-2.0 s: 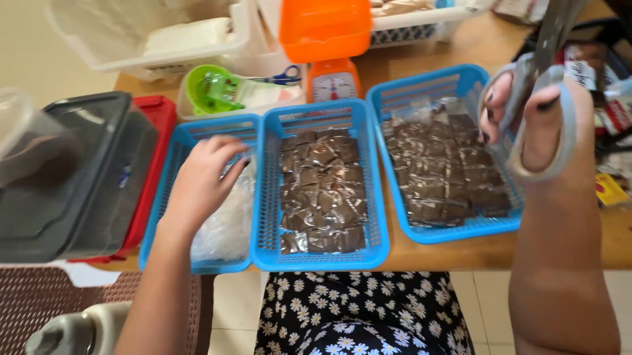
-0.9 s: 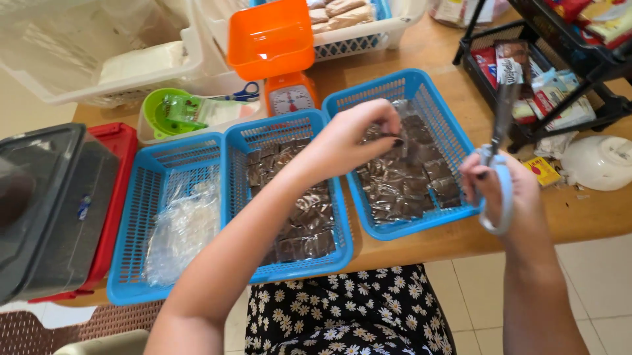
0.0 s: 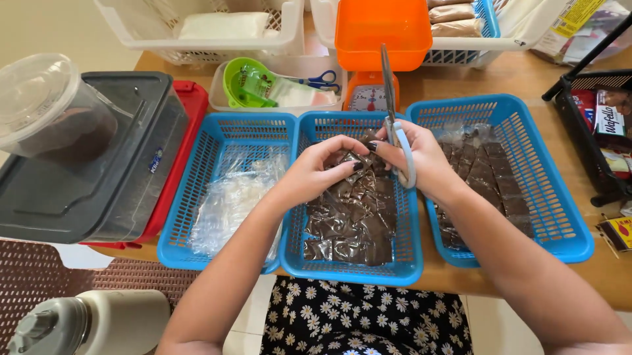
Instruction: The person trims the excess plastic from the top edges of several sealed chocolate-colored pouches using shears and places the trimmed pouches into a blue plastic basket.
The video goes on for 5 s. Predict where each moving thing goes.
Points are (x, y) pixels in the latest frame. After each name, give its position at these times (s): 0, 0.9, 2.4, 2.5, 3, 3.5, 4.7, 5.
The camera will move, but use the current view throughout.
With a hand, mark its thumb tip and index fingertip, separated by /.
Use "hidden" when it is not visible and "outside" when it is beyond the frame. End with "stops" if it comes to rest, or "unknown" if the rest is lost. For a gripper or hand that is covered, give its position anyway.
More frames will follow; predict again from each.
large shears with light blue handles: (393, 123) (408, 117) (376, 156) (376, 156) (379, 156) (380, 155) (424, 117) (423, 118)
strip of sealed brown pouches: (361, 153) (364, 144) (340, 120) (340, 120) (339, 122) (339, 122) (377, 138) (374, 139)
left hand: (354, 165)/(364, 153) (348, 147)/(361, 132) (338, 131)/(342, 105) (338, 132)/(342, 105) (341, 132)/(345, 108) (343, 135)/(346, 101) (366, 151)/(373, 143) (368, 152)/(379, 141)
right hand: (375, 149)/(379, 142) (387, 136)/(390, 137) (375, 166)/(390, 182) (375, 165)/(387, 183) (379, 166)/(386, 183) (381, 164)/(389, 181) (396, 141)/(402, 131) (394, 140)/(400, 130)

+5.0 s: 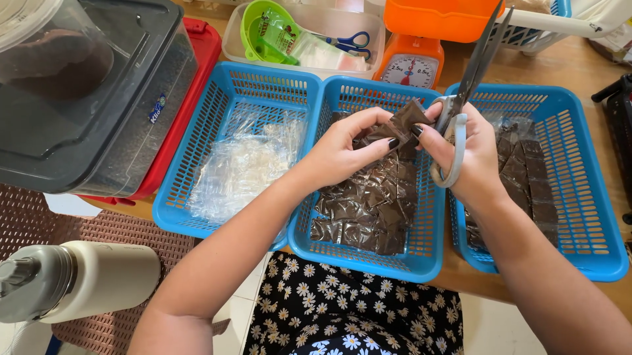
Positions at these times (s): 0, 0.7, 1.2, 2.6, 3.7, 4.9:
large shears with light blue handles: (456, 106) (452, 106) (455, 101) (405, 150) stops
strip of sealed brown pouches: (399, 126) (397, 129) (400, 128) (350, 87) (371, 111) (370, 106)
left hand: (392, 140)/(405, 130) (393, 136)/(398, 135) (384, 138)/(400, 124) (354, 102)/(357, 70) (367, 129)/(380, 95) (367, 121)/(375, 91)
right hand: (420, 128)/(428, 118) (413, 132)/(423, 123) (416, 125)/(424, 118) (405, 164)/(414, 178) (405, 163)/(413, 177) (414, 163)/(413, 178)

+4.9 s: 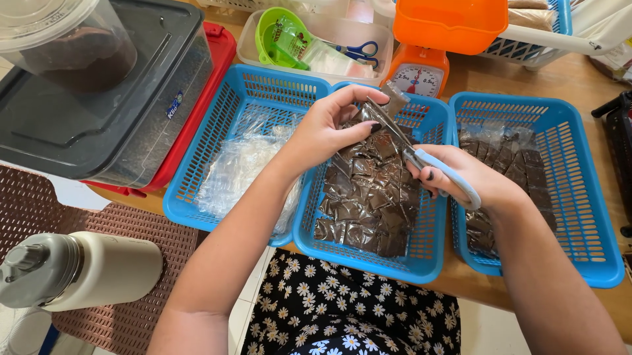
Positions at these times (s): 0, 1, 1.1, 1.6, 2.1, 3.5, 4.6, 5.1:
large shears with light blue handles: (412, 153) (408, 154) (408, 153) (408, 154) (406, 154) (418, 134) (424, 127) (411, 152)
strip of sealed brown pouches: (378, 110) (379, 115) (379, 116) (383, 121) (387, 123) (390, 143) (373, 101) (367, 102)
left hand: (375, 124)/(384, 96) (377, 132)/(388, 103) (376, 131)/(388, 102) (380, 134)/(391, 100) (384, 137)/(394, 101) (392, 156)/(408, 106) (369, 120)/(382, 92) (367, 119)/(375, 90)
right hand: (418, 166)/(417, 181) (411, 168)/(423, 183) (412, 168)/(424, 184) (413, 174)/(418, 185) (411, 177)/(417, 185) (409, 157)/(405, 159) (416, 142)/(410, 151) (410, 163)/(420, 181)

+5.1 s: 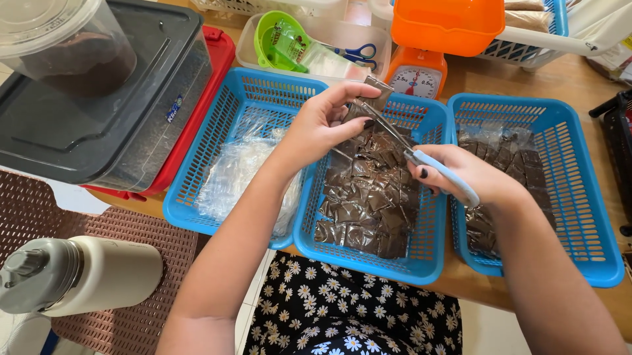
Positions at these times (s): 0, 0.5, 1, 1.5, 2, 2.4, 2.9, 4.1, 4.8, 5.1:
large shears with light blue handles: (411, 153) (412, 158) (407, 157) (409, 157) (408, 157) (406, 158) (407, 158) (418, 135) (448, 110) (446, 112)
strip of sealed brown pouches: (366, 104) (375, 123) (376, 123) (376, 124) (379, 126) (383, 130) (383, 130) (390, 145) (399, 137) (393, 142)
left hand: (366, 121)/(374, 92) (368, 138)/(385, 113) (373, 138)/(386, 105) (371, 138)/(385, 106) (376, 140)/(389, 105) (379, 146)/(389, 107) (380, 145)/(390, 107) (388, 153)/(399, 99) (385, 149)/(395, 135) (382, 146)/(396, 130)
right hand: (409, 164)/(420, 182) (418, 177)/(421, 185) (409, 171)/(422, 185) (409, 172)/(427, 186) (408, 173)/(423, 188) (409, 172)/(420, 186) (406, 174)/(424, 186) (404, 151)/(408, 164) (423, 130)/(425, 131) (422, 130)/(423, 130)

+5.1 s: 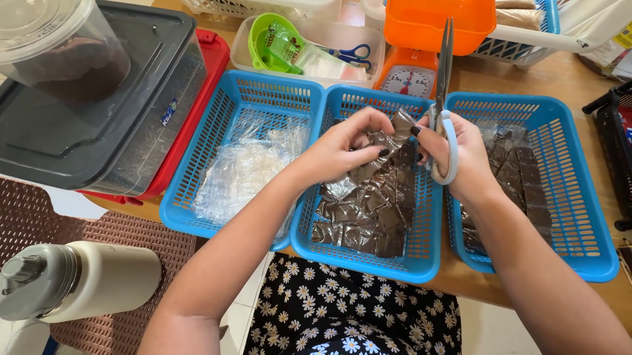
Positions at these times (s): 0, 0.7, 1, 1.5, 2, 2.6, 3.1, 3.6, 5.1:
large shears with light blue handles: (439, 110) (436, 112) (443, 111) (456, 105) (459, 104) (401, 152) stops
strip of sealed brown pouches: (388, 141) (377, 115) (393, 134) (399, 130) (400, 129) (356, 113) (362, 119) (363, 120) (368, 121)
left hand: (377, 145)/(390, 129) (371, 129)/(388, 103) (384, 146)/(409, 102) (379, 150)/(394, 122) (381, 149)/(402, 130) (361, 127)/(373, 93) (366, 135)/(379, 104) (365, 136)/(377, 104) (371, 132)/(378, 94)
right hand: (416, 129)/(417, 129) (413, 128)/(411, 127) (416, 132)/(420, 127) (426, 120)/(430, 120) (432, 115)/(433, 118) (401, 164)/(412, 179) (399, 166)/(411, 181) (401, 164)/(414, 180) (400, 170)/(412, 185)

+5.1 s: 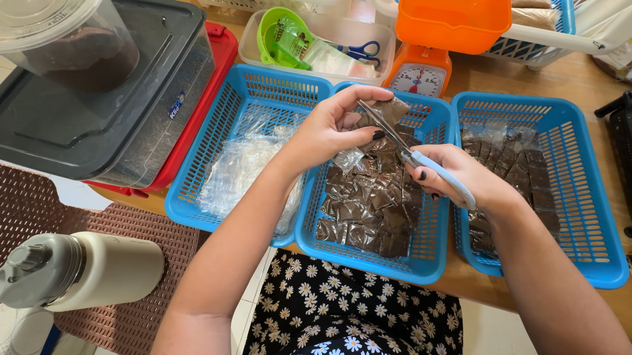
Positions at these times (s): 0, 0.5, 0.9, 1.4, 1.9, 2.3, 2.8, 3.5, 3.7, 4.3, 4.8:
large shears with light blue handles: (408, 154) (406, 153) (405, 154) (404, 154) (426, 124) (420, 133) (444, 117) (448, 111) (444, 115) (445, 114) (408, 150)
strip of sealed brown pouches: (378, 119) (382, 123) (389, 129) (390, 131) (388, 141) (388, 146) (388, 137) (405, 134) (406, 140) (392, 121) (373, 103)
left hand: (381, 131)/(389, 92) (385, 136)/(393, 98) (389, 143)/(398, 106) (391, 146)/(401, 109) (388, 148)/(395, 93) (392, 154)/(405, 96) (389, 144)/(399, 135) (388, 144)/(403, 132) (392, 152)/(401, 147) (378, 139)/(397, 119) (360, 123)/(376, 90)
right hand: (410, 169)/(421, 185) (407, 168)/(421, 184) (406, 172)/(414, 186) (404, 170)/(415, 186) (414, 141)/(410, 153) (409, 160)/(403, 157) (419, 141)/(420, 136) (421, 133)/(421, 133) (420, 138)/(421, 136) (429, 127)/(424, 134) (406, 168)/(418, 179)

